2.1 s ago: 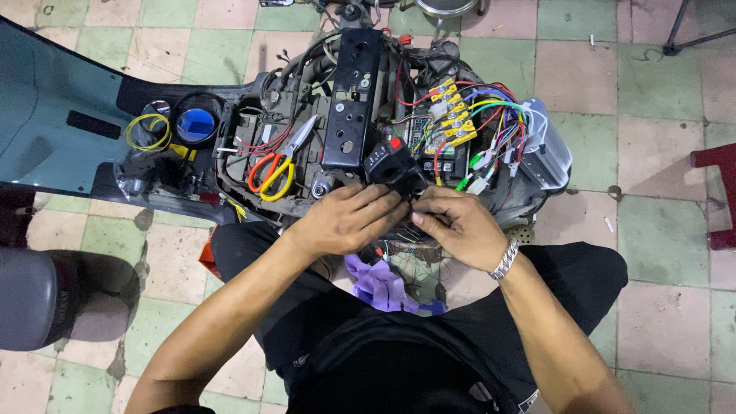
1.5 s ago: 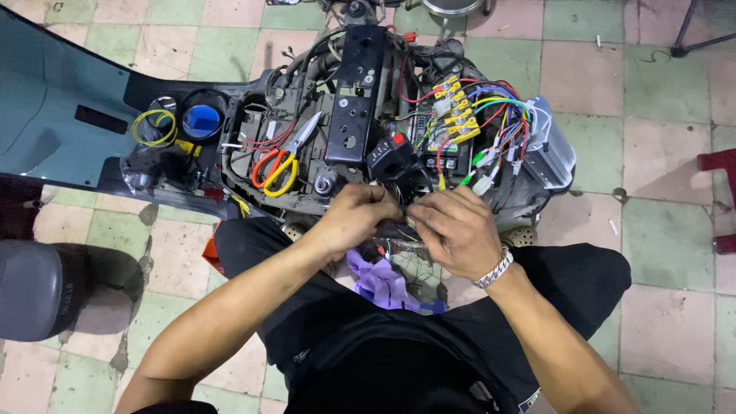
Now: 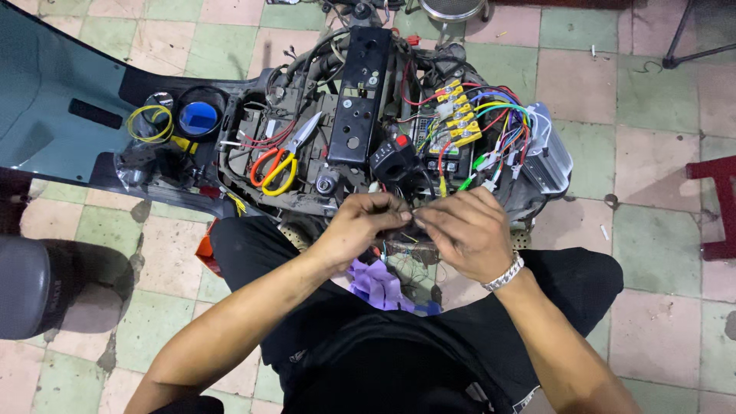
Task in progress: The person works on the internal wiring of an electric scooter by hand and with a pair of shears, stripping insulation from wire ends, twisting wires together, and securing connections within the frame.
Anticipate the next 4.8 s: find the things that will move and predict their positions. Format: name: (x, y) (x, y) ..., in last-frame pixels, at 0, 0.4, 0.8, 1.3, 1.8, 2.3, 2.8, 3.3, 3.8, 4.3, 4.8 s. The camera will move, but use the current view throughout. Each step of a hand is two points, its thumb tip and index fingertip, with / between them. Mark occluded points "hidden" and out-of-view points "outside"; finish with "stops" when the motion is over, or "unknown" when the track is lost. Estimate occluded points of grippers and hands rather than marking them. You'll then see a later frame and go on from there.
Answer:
thin black and yellow wires: (412, 216) (434, 210) (431, 212) (432, 214) (430, 218) (433, 222) (434, 223) (429, 222) stops
left hand: (407, 217)/(409, 219) (419, 223)/(427, 198) (418, 222)/(424, 204) (418, 223)/(422, 210) (418, 227)/(422, 211) stops
right hand: (424, 225)/(421, 216) (436, 221)/(440, 211) (439, 219)/(440, 211) (443, 219)/(443, 214) (439, 225)/(441, 217) (454, 234)/(456, 208) (457, 232)/(460, 209) (436, 230)/(438, 211) (435, 224)/(435, 214) stops

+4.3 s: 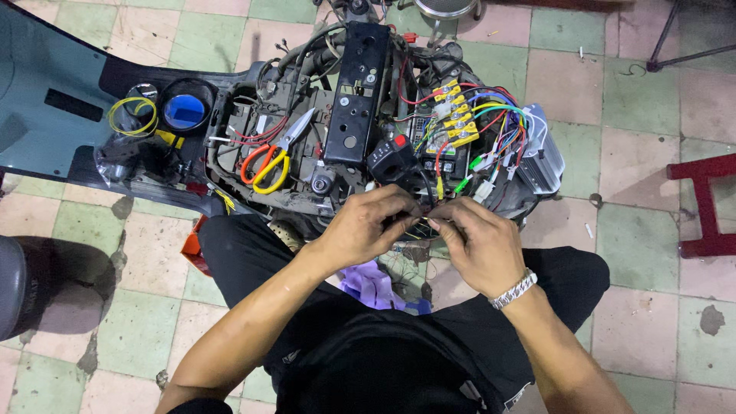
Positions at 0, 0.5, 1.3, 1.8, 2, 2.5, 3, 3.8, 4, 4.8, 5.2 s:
thin black and yellow wires: (424, 220) (424, 219) (425, 219) (426, 220) (424, 220) (424, 221) (425, 220) (424, 221) (423, 221) (436, 217) (440, 218)
left hand: (412, 224)/(413, 210) (413, 224)/(415, 211) (414, 223)/(417, 208) (415, 225)/(420, 213) (414, 225)/(419, 214) (413, 224)/(415, 212) (413, 225)/(417, 213) (412, 225)/(418, 212) (412, 225)/(417, 211) (417, 221)/(422, 211) (426, 227)/(435, 202)
right hand: (433, 223)/(434, 215) (433, 224)/(435, 215) (436, 222)/(437, 213) (435, 222)/(436, 213) (435, 224)/(434, 215) (436, 225)/(434, 215) (434, 220)/(435, 215) (430, 226)/(435, 216) (430, 226)/(436, 217) (459, 226)/(452, 218) (460, 224)/(456, 216)

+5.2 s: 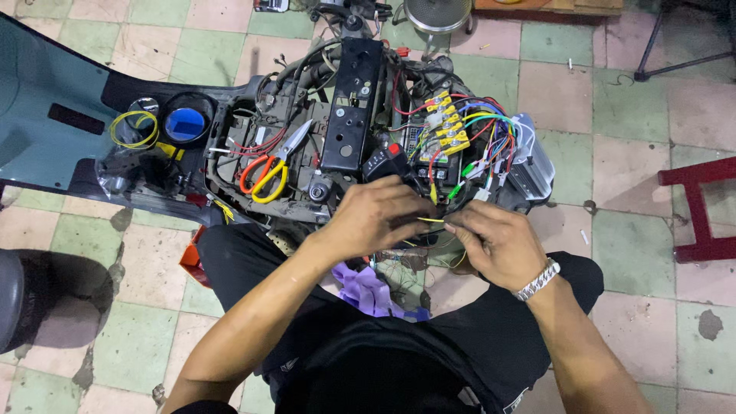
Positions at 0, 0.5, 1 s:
left hand: (421, 231)/(429, 206) (417, 228)/(421, 216) (413, 227)/(416, 216)

